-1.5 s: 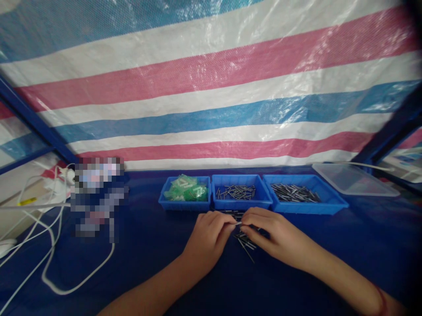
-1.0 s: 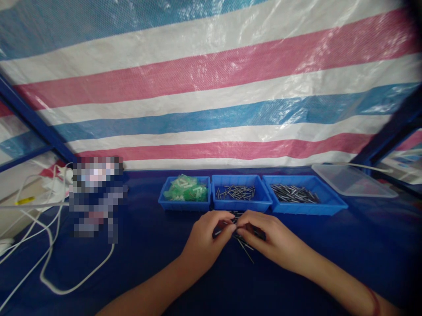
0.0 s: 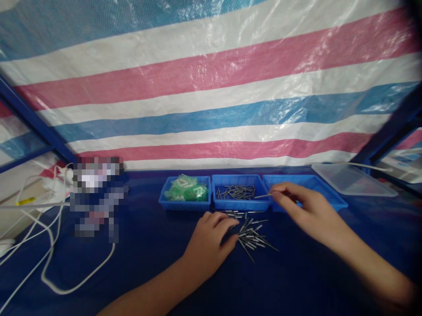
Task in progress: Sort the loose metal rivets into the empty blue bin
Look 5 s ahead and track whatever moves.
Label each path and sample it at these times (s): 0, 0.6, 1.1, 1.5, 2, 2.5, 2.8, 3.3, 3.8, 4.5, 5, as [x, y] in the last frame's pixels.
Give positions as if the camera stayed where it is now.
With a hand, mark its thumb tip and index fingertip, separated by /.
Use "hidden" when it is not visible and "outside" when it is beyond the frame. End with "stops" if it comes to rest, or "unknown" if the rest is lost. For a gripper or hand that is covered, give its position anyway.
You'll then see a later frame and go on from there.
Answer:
slim metal rivet: hidden hidden hidden hidden [242, 239] [239, 224] [237, 223] [236, 223] [237, 221] hidden hidden
left hand: [236, 237]/[240, 224] [237, 239]/[238, 240] [241, 243]/[242, 242] [248, 257]/[247, 244] [240, 243]/[241, 243] [235, 226]/[233, 220] [233, 222]/[230, 218] [233, 221]/[228, 205] [232, 221]/[228, 205] [235, 239]/[237, 235] [237, 244]/[236, 242]
right hand: [274, 196]/[270, 198] [288, 187]/[288, 188] [257, 214]/[254, 218] [253, 218]/[251, 224] [248, 239]/[247, 242] [243, 227]/[240, 232] [240, 229]/[237, 234] [239, 228]/[237, 234] [241, 225]/[240, 227] [293, 183]/[294, 181] [272, 197]/[270, 200]

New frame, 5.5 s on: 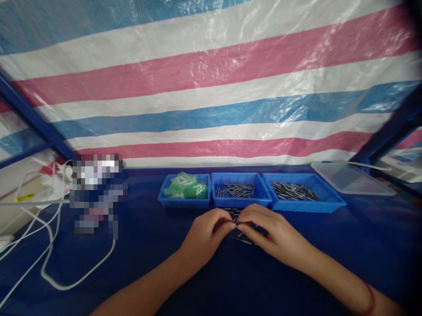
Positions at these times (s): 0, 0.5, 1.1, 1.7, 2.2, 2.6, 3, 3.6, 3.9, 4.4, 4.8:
slim metal rivet: [236, 224] [237, 218] [238, 219] [290, 177] hidden hidden hidden hidden hidden hidden hidden
slim metal rivet: hidden hidden hidden hidden [234, 227] [233, 219] [233, 214] [233, 214] [237, 213] hidden hidden
left hand: [233, 224]/[233, 227] [234, 225]/[238, 228] [237, 226]/[238, 230] [239, 242]/[240, 232] [229, 230]/[235, 226] [227, 220]/[231, 215] [227, 216]/[228, 216] [227, 216]/[229, 215] [227, 217]/[231, 217] [229, 235]/[230, 228] [228, 227]/[230, 228]
right hand: [241, 228]/[236, 229] [245, 220]/[242, 221] [244, 219]/[241, 222] [296, 182]/[298, 186] [267, 197]/[266, 198] [242, 221]/[237, 223] [239, 219]/[236, 224] [238, 218]/[234, 221] [242, 218]/[239, 219] [296, 179]/[293, 181] [262, 202]/[260, 196]

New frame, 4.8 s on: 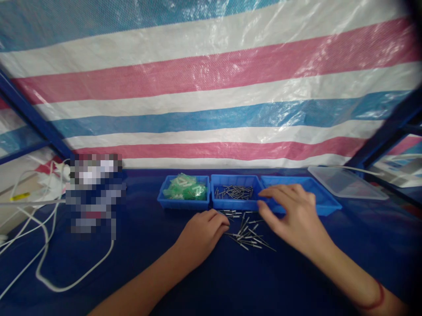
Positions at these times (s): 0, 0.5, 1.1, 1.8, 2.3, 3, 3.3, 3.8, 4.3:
slim metal rivet: hidden [231, 223] [233, 223] [239, 220] hidden hidden hidden hidden hidden
left hand: [227, 228]/[229, 230] [230, 220]/[232, 220] [231, 221]/[234, 221] [229, 221]/[233, 223] [235, 243]/[235, 238] [231, 225]/[236, 225] [231, 223]/[231, 213] [231, 221]/[232, 219] [231, 222]/[232, 220]
right hand: [261, 203]/[260, 198] [234, 229]/[230, 234] [234, 229]/[235, 234] [243, 223]/[242, 224] [299, 180]/[300, 183] [239, 226]/[238, 234] [235, 230]/[234, 238] stops

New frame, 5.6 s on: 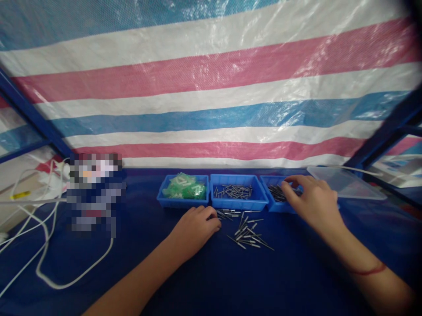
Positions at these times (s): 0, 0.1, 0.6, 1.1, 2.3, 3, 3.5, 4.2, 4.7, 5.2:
slim metal rivet: hidden hidden hidden [234, 227] [235, 219] [236, 220] [232, 217] hidden hidden hidden
left hand: [218, 228]/[218, 229] [217, 227]/[220, 228] [221, 226]/[221, 228] [232, 229]/[236, 231] [232, 226]/[234, 227] [234, 225]/[237, 228] [226, 219]/[228, 217] [230, 235]/[231, 234] [228, 234]/[228, 232] [225, 228]/[226, 232]
right hand: [284, 185]/[284, 184] [277, 188]/[276, 186] [243, 217]/[238, 216] [238, 227]/[232, 228] [242, 218]/[240, 219] [241, 220]/[240, 220] [241, 220]/[236, 223] [288, 190]/[295, 190] [239, 235]/[239, 236] [237, 233]/[232, 235]

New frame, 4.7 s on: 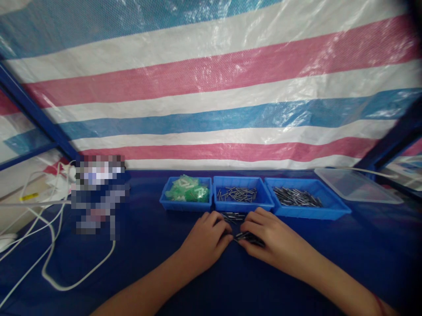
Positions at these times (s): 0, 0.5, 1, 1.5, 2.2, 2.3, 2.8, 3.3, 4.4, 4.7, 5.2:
slim metal rivet: hidden [235, 235] [234, 225] [235, 225] [236, 221] [238, 220] hidden hidden hidden hidden hidden
left hand: [232, 238]/[232, 237] [229, 232]/[230, 236] [231, 223]/[232, 222] [231, 222]/[232, 222] [230, 221]/[233, 220] [231, 221]/[233, 220] [231, 239]/[232, 234] [227, 238]/[229, 241] [239, 233]/[242, 240] [241, 234]/[243, 240] [241, 236]/[242, 239]
right hand: [243, 240]/[243, 240] [241, 238]/[237, 239] [239, 230]/[234, 229] [239, 228]/[233, 233] [243, 225]/[238, 225] [244, 224]/[240, 223] [297, 186]/[294, 187] [282, 192]/[279, 190] [245, 226]/[243, 227] [243, 228]/[241, 230] [243, 228]/[240, 230]

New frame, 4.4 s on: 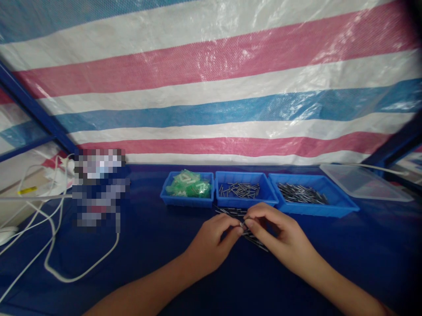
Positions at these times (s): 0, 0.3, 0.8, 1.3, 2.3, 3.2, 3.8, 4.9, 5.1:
slim metal rivet: hidden hidden hidden hidden hidden hidden [243, 230] [239, 220] [238, 219]
left hand: [242, 229]/[245, 237] [244, 231]/[246, 237] [244, 233]/[245, 236] [246, 235]/[245, 239] [239, 226]/[235, 227] [245, 244]/[248, 236] [236, 232]/[245, 229] [235, 224]/[243, 216] [236, 224]/[240, 214]
right hand: [248, 222]/[247, 223] [247, 225]/[244, 227] [247, 225]/[244, 227] [247, 226]/[244, 228] [249, 222]/[245, 222] [276, 211]/[273, 208] [255, 234]/[249, 235] [245, 224]/[243, 228] [245, 222]/[243, 225]

